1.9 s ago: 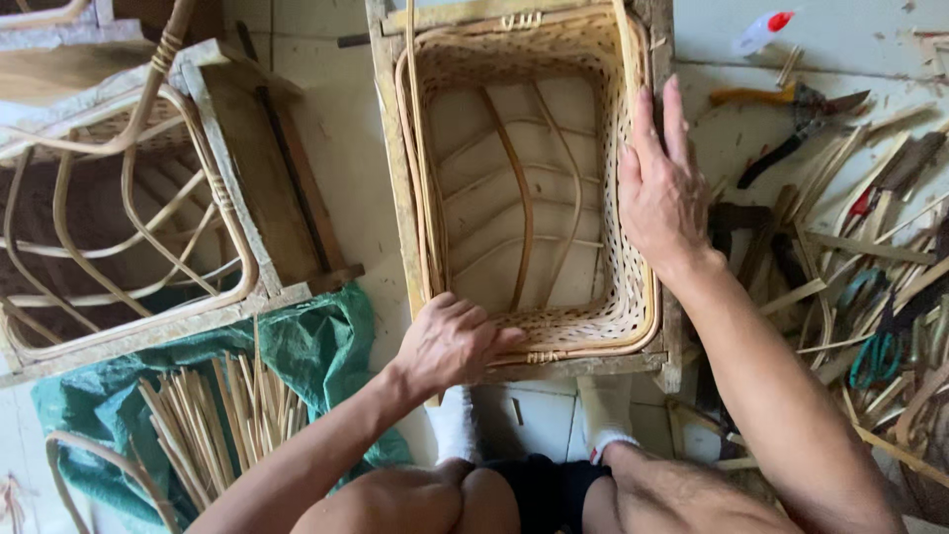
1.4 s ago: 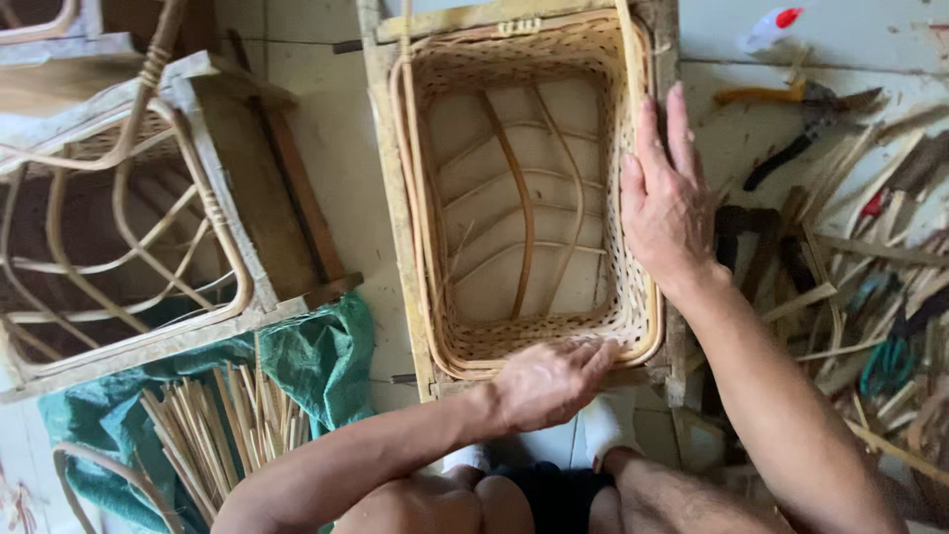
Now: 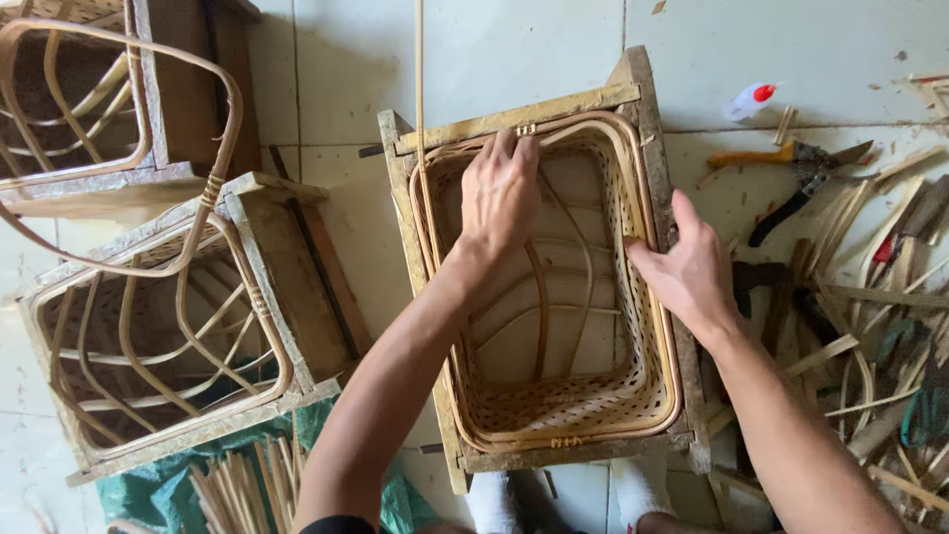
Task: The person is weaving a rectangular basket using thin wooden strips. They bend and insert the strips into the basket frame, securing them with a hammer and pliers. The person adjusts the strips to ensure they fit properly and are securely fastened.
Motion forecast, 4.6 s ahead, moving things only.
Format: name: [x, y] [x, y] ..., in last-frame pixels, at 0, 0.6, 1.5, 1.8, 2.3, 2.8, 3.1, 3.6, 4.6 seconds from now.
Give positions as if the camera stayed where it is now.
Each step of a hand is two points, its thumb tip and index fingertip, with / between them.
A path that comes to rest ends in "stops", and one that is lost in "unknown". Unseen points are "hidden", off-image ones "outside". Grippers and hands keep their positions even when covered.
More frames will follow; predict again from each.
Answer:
long thin bent rattan strip: [564, 433] [560, 439] [613, 424] [603, 426] [604, 431] [564, 430] [561, 433] [568, 430] [564, 420]
left hand: [507, 169]/[525, 131] [575, 146]/[534, 94] [438, 206]/[395, 155] [433, 220]/[403, 161] [429, 220]/[403, 159] [426, 230]/[392, 170] [455, 209]/[379, 165] [443, 175]/[372, 144] [427, 177]/[396, 162]
right hand: [633, 238]/[671, 182] [602, 169]/[658, 104] [491, 441]/[490, 414] [491, 437]/[491, 422] [510, 469]/[493, 415] [455, 130]/[477, 117] [477, 162]/[484, 158] [477, 154]/[487, 157] [446, 257]/[470, 262]

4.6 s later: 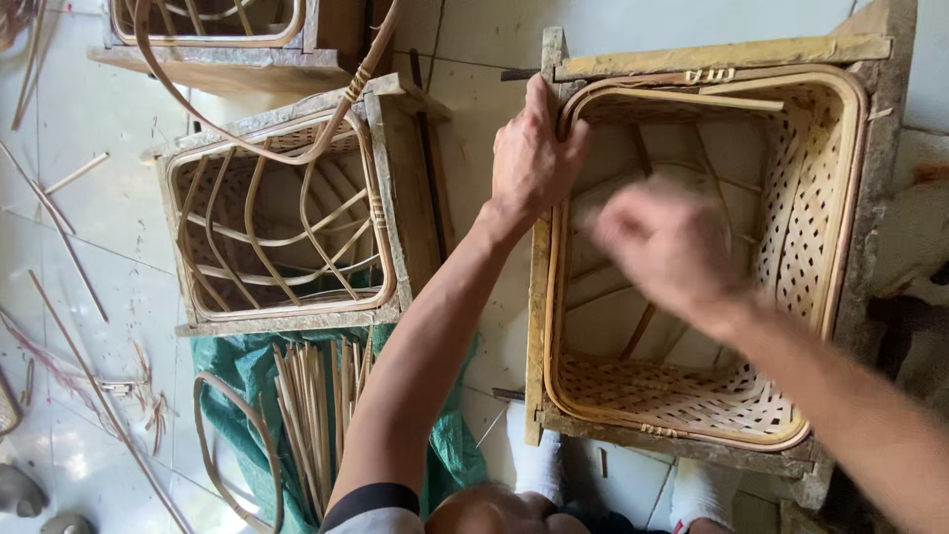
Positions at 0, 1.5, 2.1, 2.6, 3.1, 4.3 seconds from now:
long thin bent rattan strip: [664, 423] [715, 453] [649, 429] [726, 445] [744, 438] [754, 448]
left hand: [577, 123]/[548, 99] [583, 128]/[567, 75] [641, 91]/[641, 70] [630, 102]/[634, 66] [578, 176]/[571, 113] [737, 455]/[740, 439]
right hand: [587, 216]/[608, 229] [570, 439]/[577, 412] [680, 458]/[664, 412] [615, 464]/[607, 390] [621, 450]/[616, 396] outside/[901, 89]

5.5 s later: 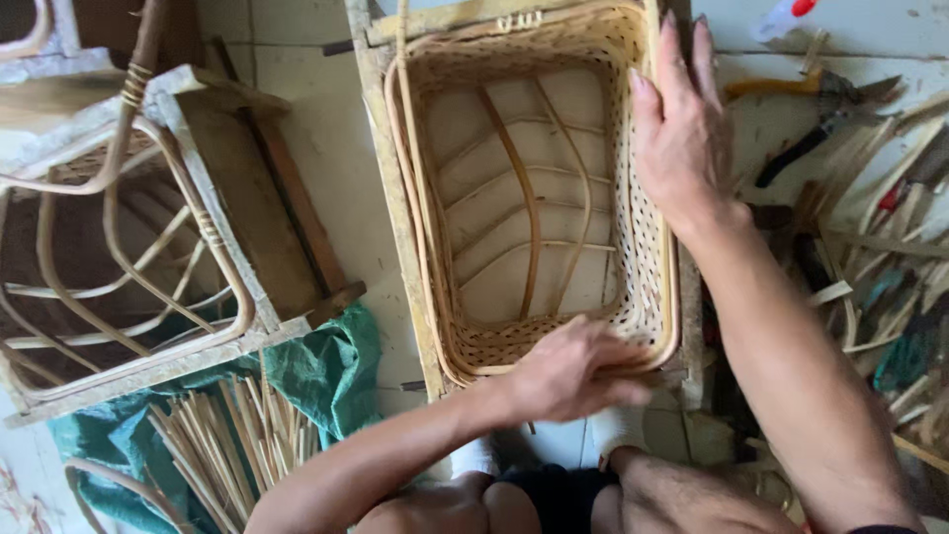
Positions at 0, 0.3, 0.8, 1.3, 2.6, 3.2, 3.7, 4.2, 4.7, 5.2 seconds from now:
long thin bent rattan strip: [497, 371] [516, 368] [569, 367] [569, 358] [557, 371] [619, 355] [605, 359] [600, 356] [604, 354] [564, 363]
left hand: [631, 393]/[628, 351] [649, 365]/[648, 350] [573, 71]/[597, 4] [518, 28]/[509, 44] [588, 39]/outside [453, 70]/outside [411, 99]/[387, 19] [438, 83]/[423, 5] [410, 94]/[378, 7] [405, 102]/[373, 17]
right hand: [646, 80]/[679, 26] [641, 75]/[672, 19] [652, 84]/[687, 17] [617, 83]/outside [616, 56]/outside [484, 344]/[483, 318] [471, 375]/[475, 360] [470, 377]/[475, 362] [507, 393]/[489, 346] outside

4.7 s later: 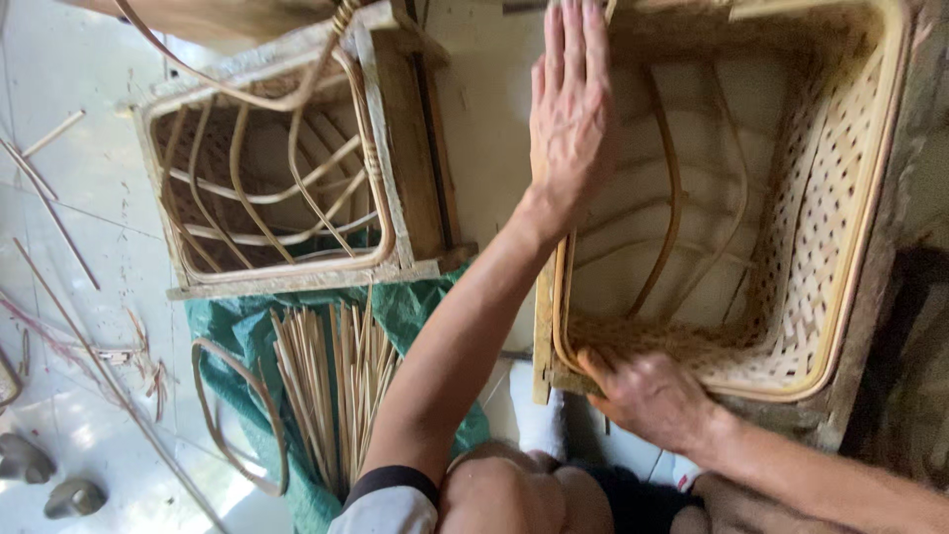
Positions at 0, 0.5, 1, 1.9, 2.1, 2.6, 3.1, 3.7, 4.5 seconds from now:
long thin bent rattan strip: [719, 390] [678, 387] [676, 389] [685, 391] [681, 389] [676, 390] [715, 399] [676, 398] [688, 392]
left hand: [579, 95]/[583, 9] [576, 102]/[576, 17] [612, 87]/[531, 16] [598, 74]/[567, 42] [594, 73]/[563, 45] [598, 71]/[557, 32] [587, 73]/[534, 16] [596, 77]/[562, 45] [594, 71]/[569, 55]
right hand: [593, 402]/[584, 352] outside [670, 53]/[685, 63] [633, 46]/[624, 4] [618, 80]/[622, 52] [565, 289]/[552, 281] [554, 374]/[581, 370] [604, 282]/[621, 283] [814, 19]/[838, 22]

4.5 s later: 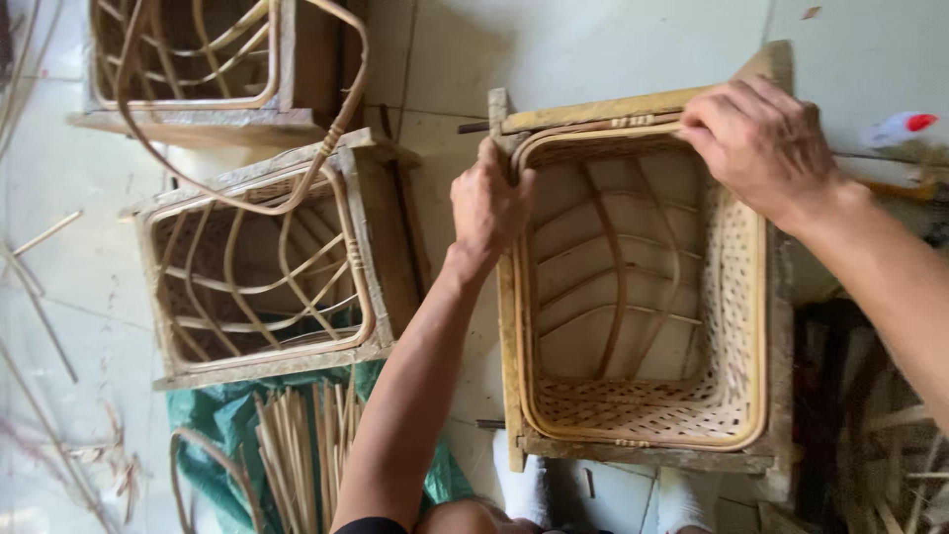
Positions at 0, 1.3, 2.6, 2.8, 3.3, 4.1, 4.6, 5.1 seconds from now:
pruning shears with orange and black handles: [912, 193] [912, 193] [912, 193] [918, 228] outside outside [670, 250] [642, 224]
left hand: [525, 168]/[504, 158] [595, 147]/[614, 135] [587, 147]/[611, 126] [589, 153]/[612, 125] [578, 152]/[617, 122] [592, 160]/[618, 125] stops
right hand: [686, 124]/[704, 125] [713, 245]/[733, 208] [846, 237]/outside [840, 238]/outside [923, 267]/outside outside [645, 278]/[644, 243] [620, 250]/[629, 243]

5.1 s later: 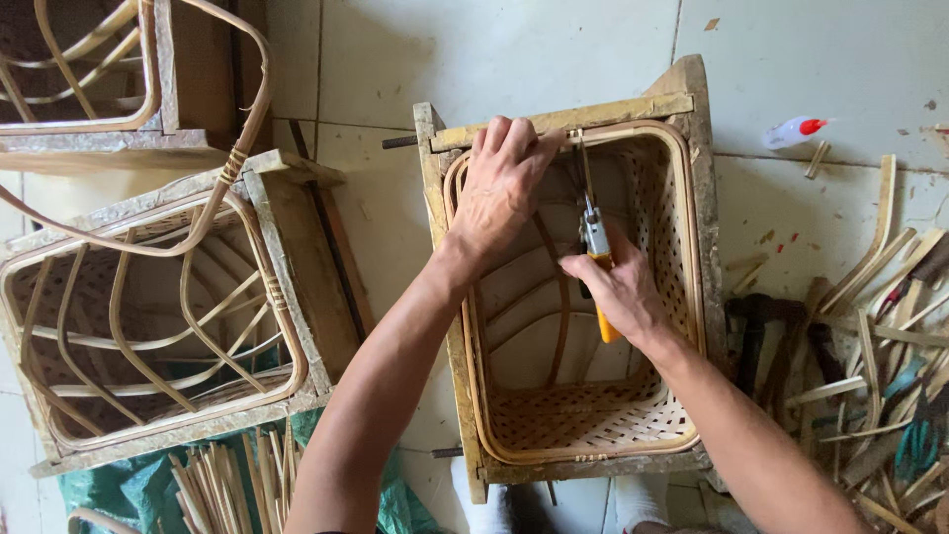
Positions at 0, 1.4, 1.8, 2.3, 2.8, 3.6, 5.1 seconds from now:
long thin bent rattan strip: [590, 449] [586, 458] [592, 452] [587, 447] [597, 443] [594, 447] [621, 458]
pruning shears with orange and black handles: [596, 237] [896, 227] [859, 217] [848, 218] stops
left hand: [537, 167]/[563, 129] [525, 162]/[577, 120] [567, 164]/[570, 143] [558, 174]/[553, 158] [563, 172]/[571, 151] [570, 175]/[572, 156] [570, 181]/[565, 171]
right hand: [571, 259]/[578, 250] [811, 229]/[837, 207] [824, 220]/[896, 205] [569, 125]/[579, 152] [583, 143]/[582, 145] [583, 145]/[573, 142] [795, 320]/[791, 317]

